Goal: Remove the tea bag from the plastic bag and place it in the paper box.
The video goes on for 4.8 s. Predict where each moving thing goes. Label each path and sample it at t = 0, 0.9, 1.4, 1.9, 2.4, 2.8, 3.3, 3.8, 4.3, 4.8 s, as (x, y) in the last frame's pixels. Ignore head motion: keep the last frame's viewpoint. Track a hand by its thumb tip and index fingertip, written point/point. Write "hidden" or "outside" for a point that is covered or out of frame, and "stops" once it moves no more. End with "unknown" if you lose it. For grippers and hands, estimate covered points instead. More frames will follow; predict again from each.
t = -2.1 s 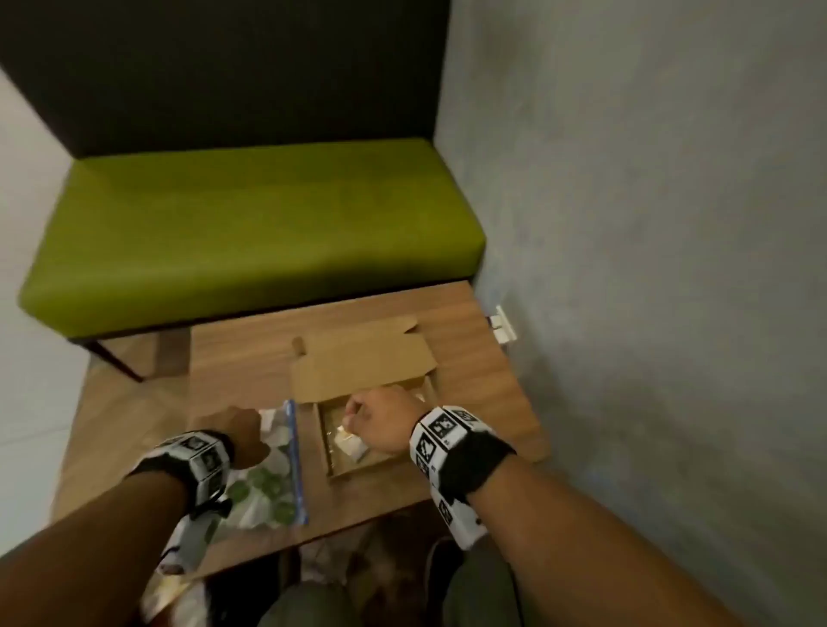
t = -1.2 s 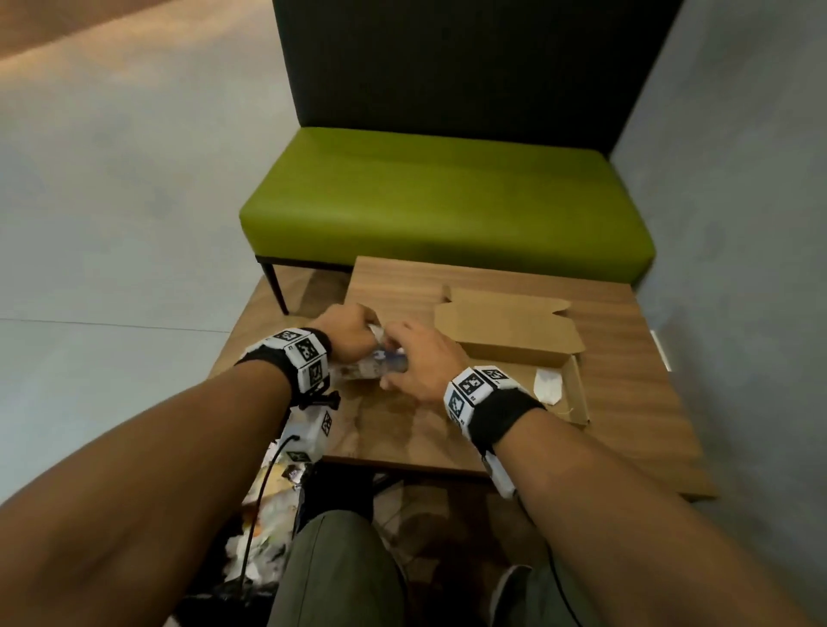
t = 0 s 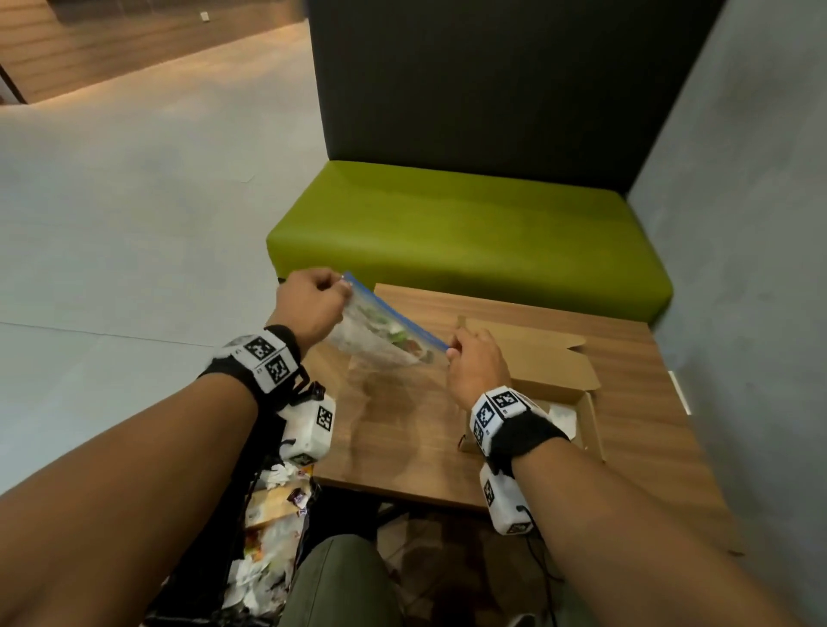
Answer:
clear zip plastic bag of tea bags: (381, 330) (400, 389) (401, 402) (399, 403) (399, 398) (403, 399) (406, 400) (409, 410) (400, 404) (387, 395)
bunch of green-tagged tea bags: hidden hidden hidden hidden hidden hidden hidden hidden (423, 409) (436, 379)
left hand: (347, 281)/(348, 296) (385, 375)/(388, 379) (364, 406)/(359, 403) (350, 419)/(355, 414) (354, 417)/(363, 406) (389, 442)/(372, 394) (380, 431)/(368, 391) (379, 407)/(372, 399) (362, 397)/(370, 401) (349, 399)/(345, 405)
right hand: (455, 345)/(451, 346) (410, 392)/(411, 387) (407, 439)/(421, 400) (405, 419)/(400, 413) (406, 408)/(406, 398) (418, 424)/(416, 422) (418, 418)/(422, 406) (420, 438)/(418, 433) (404, 420)/(402, 410) (423, 372)/(424, 371)

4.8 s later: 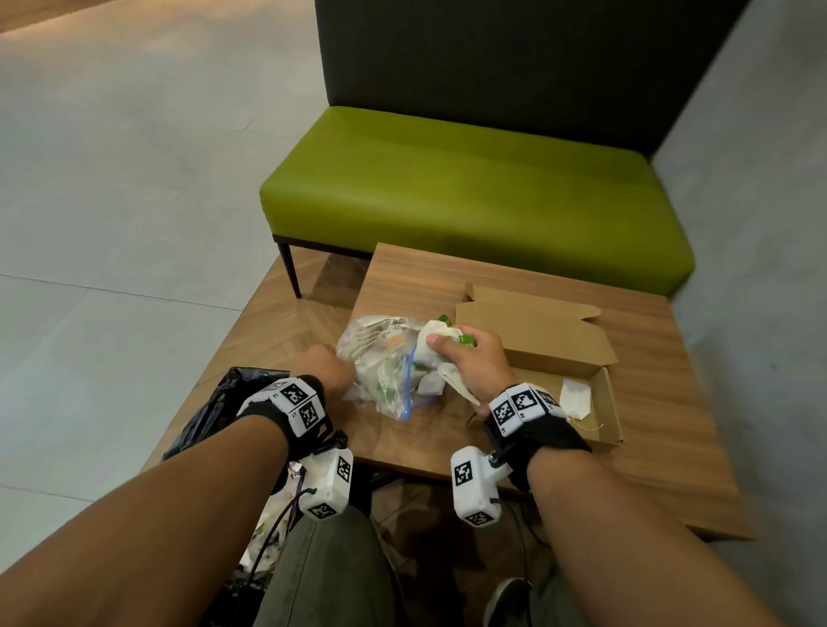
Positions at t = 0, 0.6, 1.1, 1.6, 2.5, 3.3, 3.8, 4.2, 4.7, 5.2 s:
clear zip plastic bag of tea bags: (388, 363) (378, 347) stops
tea bag with orange tag: (500, 398) (500, 398) (500, 398) (500, 398) (500, 398) (500, 398) (508, 409) (507, 416) (508, 387) (498, 365)
bunch of green-tagged tea bags: (442, 349) (464, 309) (483, 309) (502, 290) (569, 361) (587, 410) (559, 409) (538, 407) (535, 402) (549, 396)
left hand: (346, 366)/(342, 372) (464, 255)/(490, 292) (495, 332)/(503, 307) (515, 309)/(516, 291) (572, 387)/(561, 315) (505, 394)/(491, 374) (503, 384)/(514, 385) (513, 390)/(519, 393) (509, 368)/(515, 362) (500, 348)/(512, 337)
right hand: (427, 341)/(429, 340) (449, 276)/(447, 288) (532, 263)/(486, 294) (572, 294)/(502, 305) (558, 322)/(548, 320) (575, 353)/(576, 393) (543, 392)/(536, 399) (521, 415)/(512, 406) (511, 408)/(515, 404) (537, 398)/(529, 394)

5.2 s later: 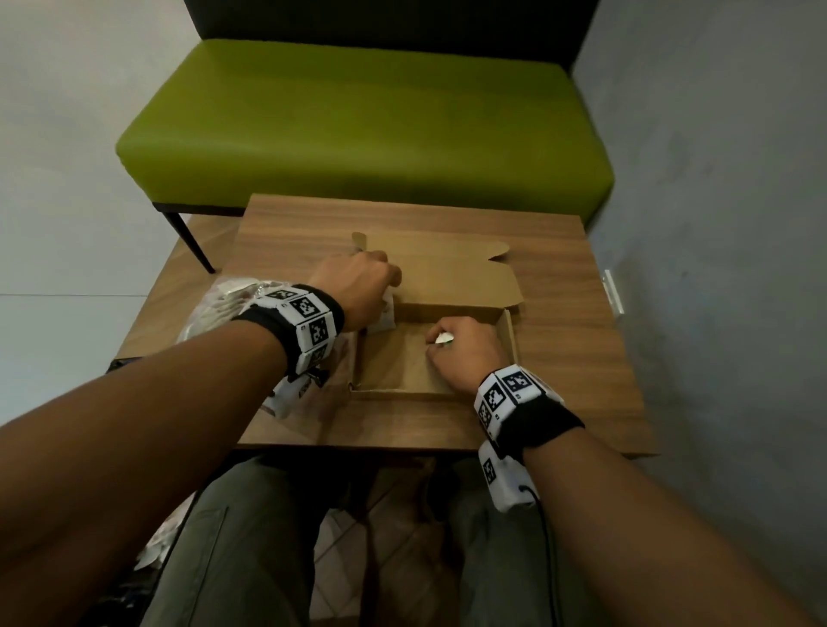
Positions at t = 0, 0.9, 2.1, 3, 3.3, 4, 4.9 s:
plain white tea bag: hidden hidden (418, 327) (423, 304) (423, 293) (479, 318) (491, 316)
bunch of green-tagged tea bags: (445, 340) (459, 341) (450, 334) (478, 310) (473, 320) (527, 337) (540, 342)
left hand: (382, 295)/(398, 280) (377, 305)/(383, 296) (405, 326)/(427, 304) (426, 284)/(422, 292) (417, 267)/(404, 302) (473, 304)/(470, 317) (481, 308)/(473, 293)
right hand: (432, 344)/(424, 342) (449, 344)/(442, 344) (423, 323)/(426, 337) (441, 292)/(442, 309) (442, 297)/(435, 314) (505, 325)/(501, 337) (519, 335)/(517, 340)

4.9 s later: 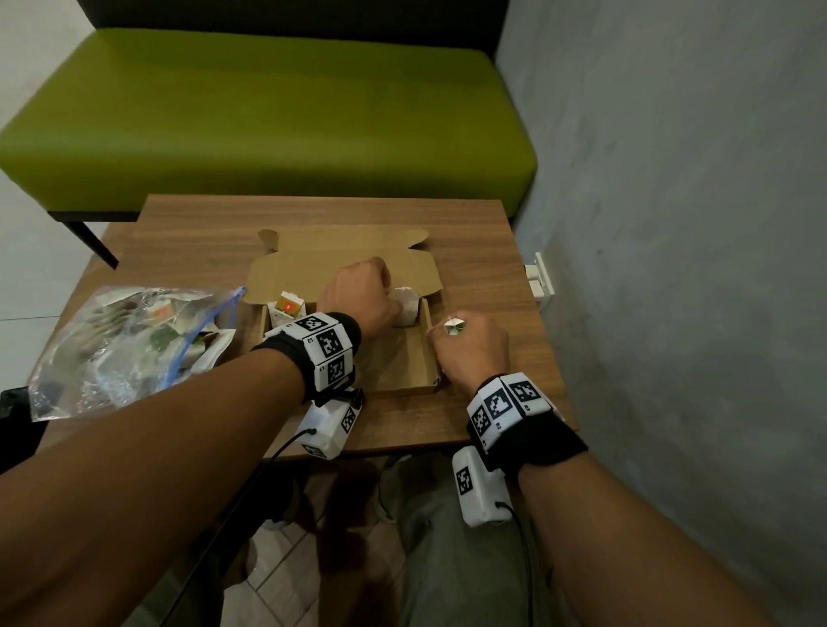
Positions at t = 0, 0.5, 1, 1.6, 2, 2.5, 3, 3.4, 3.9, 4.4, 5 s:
bunch of green-tagged tea bags: (455, 328) (449, 304) (413, 329) (417, 314) (394, 292) (393, 300) (388, 334) (397, 346) (423, 326) (422, 311) (422, 310)
tea bag with green tag: hidden hidden hidden hidden hidden hidden (372, 289) (383, 303) (371, 292) (382, 296) (382, 297)
left hand: (395, 298)/(387, 283) (349, 280)/(354, 274) (279, 300)/(281, 292) (290, 293)/(283, 275) (393, 293)/(381, 293) (381, 293)/(396, 283) (363, 283)/(354, 271) (373, 274)/(376, 274) (356, 272)/(367, 267) (372, 270)/(384, 270) (365, 271)/(376, 268)
right hand: (433, 323)/(433, 329) (424, 301)/(425, 307) (392, 330)/(397, 326) (382, 310)/(395, 318) (361, 304)/(375, 298) (358, 320)/(374, 287) (350, 317)/(361, 301) (377, 317)/(375, 315) (403, 290)/(406, 278) (396, 278)/(400, 266) (394, 283)/(396, 284)

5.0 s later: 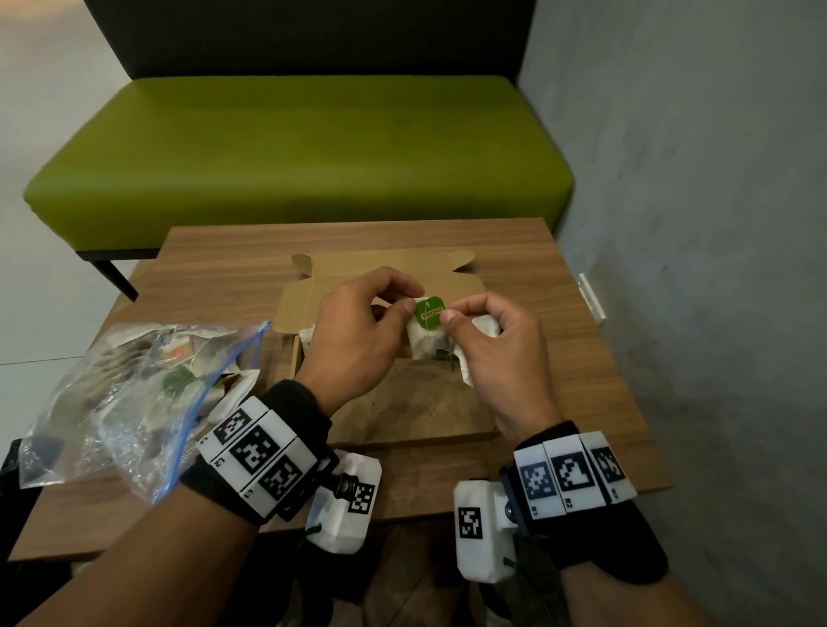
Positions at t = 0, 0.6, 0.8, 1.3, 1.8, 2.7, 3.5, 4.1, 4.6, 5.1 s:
bunch of green-tagged tea bags: (476, 341) (472, 349) (474, 348) (498, 356) (498, 353) (500, 352) (479, 350) (491, 363) (453, 366) (444, 368)
tea bag with green tag: (428, 327) (435, 325) (438, 326) (456, 347) (454, 342) (455, 340) (444, 353) stops
tea bag with green tag: hidden hidden hidden hidden hidden hidden (463, 321) (431, 280) (418, 281) (404, 279)
crumpled white tea bag: hidden hidden hidden hidden hidden hidden (448, 395) (458, 412) stops
left hand: (407, 298)/(420, 294) (432, 304)/(434, 291) (437, 304)/(442, 305) (460, 338)/(457, 337) (450, 337)/(441, 328) (448, 349)/(430, 343) (457, 315)/(453, 306) (416, 271)/(417, 277) (418, 257)/(414, 277) (407, 249)/(401, 274)
right hand: (441, 310)/(444, 312) (438, 314)/(443, 309) (439, 314)/(440, 314) (478, 333)/(478, 320) (473, 347)/(477, 326) (471, 346)/(476, 325) (469, 289)/(446, 296) (471, 330)/(462, 309) (416, 324)/(409, 335) (404, 318)/(391, 333)

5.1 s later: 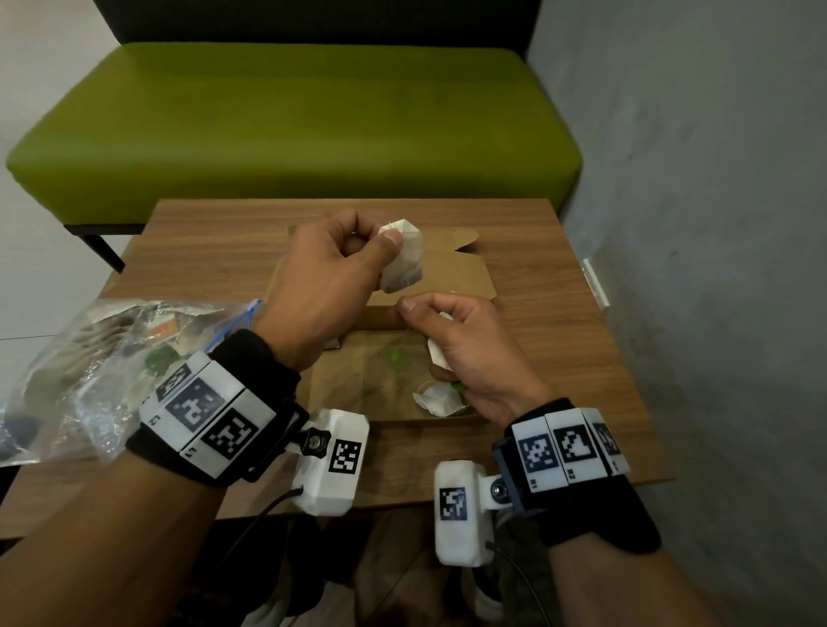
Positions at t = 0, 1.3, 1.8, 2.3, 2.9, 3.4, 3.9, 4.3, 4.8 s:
bunch of green-tagged tea bags: (441, 352) (453, 344) (456, 318) (464, 324) (486, 332) (484, 336) (480, 337) (480, 332) (461, 313)
tea bag with green tag: (401, 256) (387, 305) (402, 303) (420, 306) (454, 344) (450, 336) (457, 328) (455, 326) hidden
left hand: (404, 223)/(398, 250) (405, 287)/(398, 291) (407, 264)/(408, 283) (425, 293)/(423, 299) (453, 334)/(451, 333) (442, 324)/(442, 323) (452, 315)/(444, 309) (449, 345)/(431, 329) (472, 303)/(452, 287)
right hand: (400, 299)/(386, 314) (419, 296)/(411, 299) (413, 290)/(421, 279) (412, 312)/(424, 308) (486, 274)/(465, 294) (480, 293)/(471, 306) (474, 291)/(465, 308) (475, 287)/(466, 300) (509, 240)/(443, 264)

